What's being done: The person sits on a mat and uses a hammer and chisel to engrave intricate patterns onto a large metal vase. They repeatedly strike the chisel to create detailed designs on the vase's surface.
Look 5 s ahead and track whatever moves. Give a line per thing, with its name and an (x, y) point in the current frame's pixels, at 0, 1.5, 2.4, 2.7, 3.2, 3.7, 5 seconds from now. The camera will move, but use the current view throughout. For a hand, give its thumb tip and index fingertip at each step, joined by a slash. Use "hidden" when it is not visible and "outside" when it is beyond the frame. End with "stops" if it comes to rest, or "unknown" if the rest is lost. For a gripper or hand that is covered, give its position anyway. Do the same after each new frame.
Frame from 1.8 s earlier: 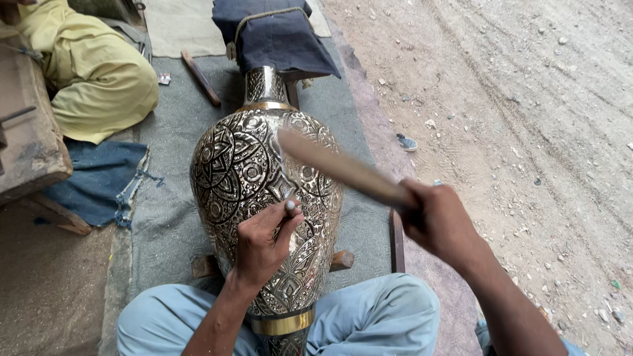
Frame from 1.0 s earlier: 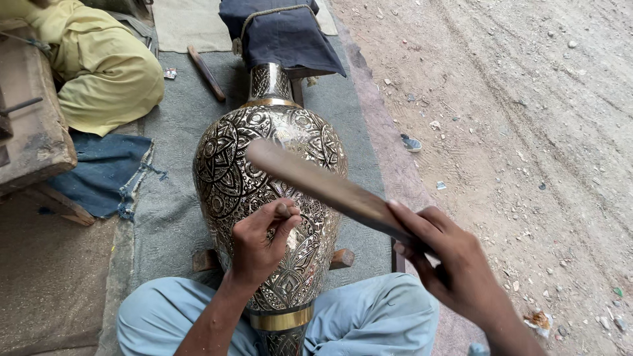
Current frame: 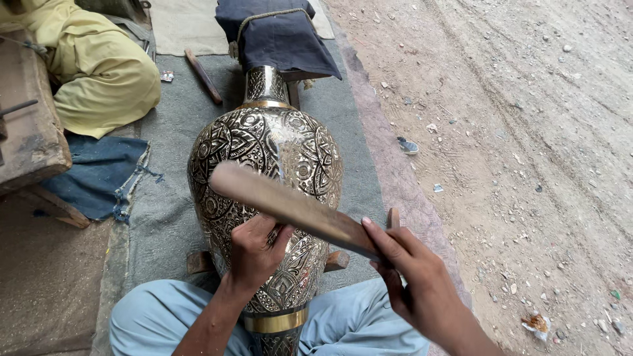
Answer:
flat wooden mallet stick: (312, 217) (328, 235) (330, 244) (318, 254) (328, 250) (355, 223) (304, 220)
small metal chisel: hidden hidden hidden (288, 224) (290, 223) (270, 208) hidden
left hand: (291, 224)/(289, 212) (299, 229)/(294, 225) (294, 232)/(289, 232) (299, 235)/(293, 223) (299, 227)/(297, 230) (273, 213)/(270, 207) (284, 225)/(279, 215)
right hand: (388, 267)/(368, 221) (410, 278)/(379, 240) (408, 284)/(378, 249) (398, 290)/(372, 251) (408, 280)/(378, 247) (417, 285)/(410, 247) (385, 255)/(346, 217)

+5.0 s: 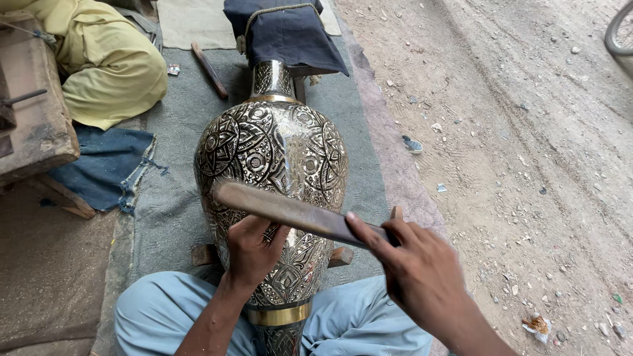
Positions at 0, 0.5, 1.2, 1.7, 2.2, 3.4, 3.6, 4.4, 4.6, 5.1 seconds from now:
flat wooden mallet stick: (309, 219) (300, 233) (317, 233) (303, 236) (313, 231) (325, 247) (340, 237) (371, 183) (400, 186) (338, 197)
small metal chisel: hidden hidden hidden hidden hidden hidden (293, 236) (282, 203) stops
left hand: (287, 223)/(283, 213) (286, 226)/(286, 216) (290, 228)/(287, 224) (286, 232)/(289, 225) (291, 231)/(289, 226) (294, 237)/(294, 232) (297, 234)/(297, 231) (297, 202)/(290, 191) (294, 204)/(287, 195) (285, 209)/(283, 202)
right hand: (387, 255)/(350, 216) (385, 262)/(359, 225) (403, 273)/(360, 227) (385, 273)/(368, 232) (406, 282)/(370, 231) (403, 286)/(373, 247) (414, 285)/(389, 248) (384, 205)/(390, 196) (366, 196)/(380, 190) (382, 205)/(375, 195)

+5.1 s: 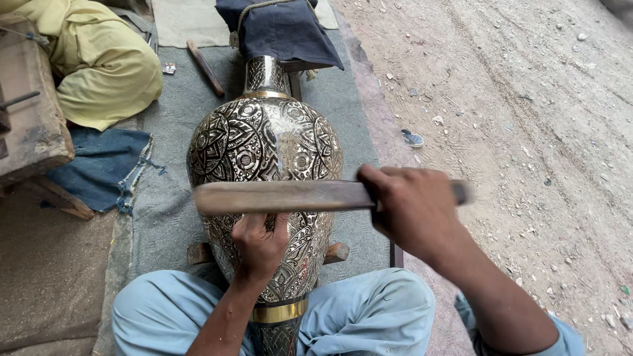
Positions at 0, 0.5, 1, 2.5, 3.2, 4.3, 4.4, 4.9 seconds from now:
flat wooden mallet stick: (331, 196) (332, 200) (336, 186) (372, 191) (347, 187) (376, 183) (369, 201) (372, 192)
small metal chisel: (275, 202) (277, 202) (279, 203) (297, 199) (297, 197) (306, 194) (310, 194) (312, 195)
left hand: (279, 208)/(276, 202) (285, 210)/(278, 199) (292, 205)/(286, 196) (307, 203)/(301, 194) (308, 204)/(305, 197) (312, 206)/(308, 195) (312, 206)/(311, 194) (316, 208)/(314, 194)
right hand: (376, 202)/(368, 192) (378, 212)/(364, 194) (374, 194)/(365, 190) (373, 195)/(378, 187) (377, 205)/(374, 194) (393, 225)/(389, 205) (393, 223)/(389, 205) (386, 222)/(386, 207)

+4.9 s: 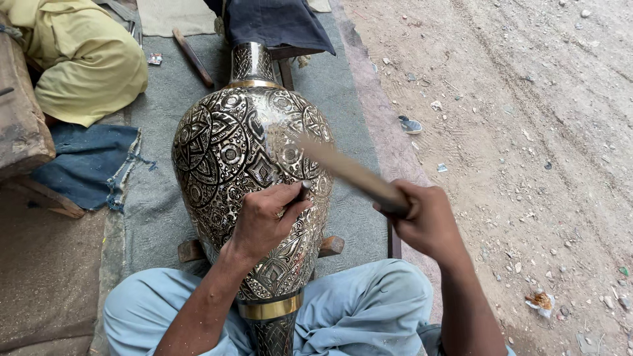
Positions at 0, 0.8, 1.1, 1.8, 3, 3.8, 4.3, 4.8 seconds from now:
flat wooden mallet stick: (368, 183) (368, 188) (430, 183) (361, 202) (307, 175) (312, 169) (313, 113) (324, 152)
small metal chisel: (305, 188) (318, 193) (317, 199) (238, 188) (240, 199) (257, 184) (260, 178) (269, 175)
left hand: (309, 202)/(306, 187) (313, 207)/(316, 195) (315, 212)/(317, 202) (253, 188)/(248, 185) (258, 191)/(247, 180) (269, 186)/(264, 178) (273, 185)/(271, 176) (280, 184)/(277, 174)
right hand: (383, 215)/(383, 199) (391, 223)/(391, 214) (384, 223)/(385, 213) (376, 211)/(383, 204) (346, 169)/(340, 170) (366, 171)/(358, 172) (362, 177)/(353, 171) (382, 178)/(375, 164)

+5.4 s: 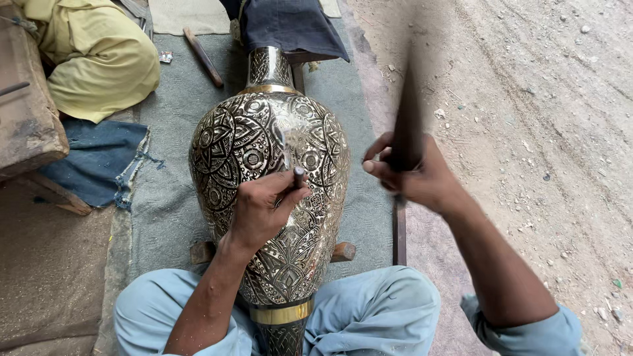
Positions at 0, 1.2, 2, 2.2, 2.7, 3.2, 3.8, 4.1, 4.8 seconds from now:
flat wooden mallet stick: (408, 114) (314, 349) (314, 349) (314, 349) (338, 350) (324, 351) (476, 77) (385, 23) (305, 127)
small metal chisel: (299, 177) (150, 232) (148, 226) (159, 226) (158, 231) (173, 213) (245, 165) (243, 161) (247, 165)
left hand: (308, 190)/(305, 180) (160, 230)/(159, 223) (161, 226)/(159, 220) (166, 227)/(165, 220) (164, 233)/(161, 223) (178, 210)/(174, 204) (256, 169)/(253, 156) (257, 165)/(253, 154) (256, 166)/(253, 162)
right hand: (375, 176)/(375, 168) (347, 346)/(360, 293) outside outside (318, 353)/(322, 339) (348, 334)/(345, 318) (397, 142)/(396, 144) (317, 111)/(336, 102) (330, 125)/(323, 130)

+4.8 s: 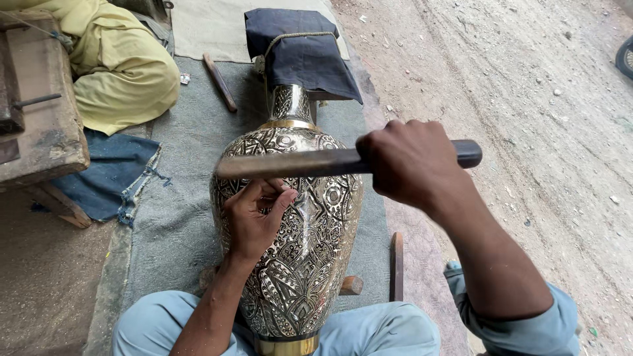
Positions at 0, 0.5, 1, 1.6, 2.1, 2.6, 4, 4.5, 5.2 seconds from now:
flat wooden mallet stick: (348, 161) (311, 141) (352, 164) (353, 163) (357, 109) (351, 167) (340, 172) (342, 186) (385, 218)
small metal chisel: (279, 187) (277, 185) (285, 185) (285, 185) (286, 187) (286, 189) (289, 198) (282, 211) (310, 166)
left hand: (289, 190)/(284, 184) (289, 190)/(286, 183) (294, 192)/(293, 180) (296, 191)/(293, 185) (297, 193)/(295, 183) (297, 196)/(295, 188) (300, 205)/(295, 199) (297, 208)/(293, 198) (312, 180)/(311, 169)
right hand: (366, 159)/(357, 163) (370, 163)/(361, 165) (363, 175)/(356, 163) (363, 174)/(364, 168) (373, 172)/(370, 175) (375, 176)/(370, 175) (369, 181)/(362, 179) (385, 182)/(377, 183) (372, 239)/(381, 241)

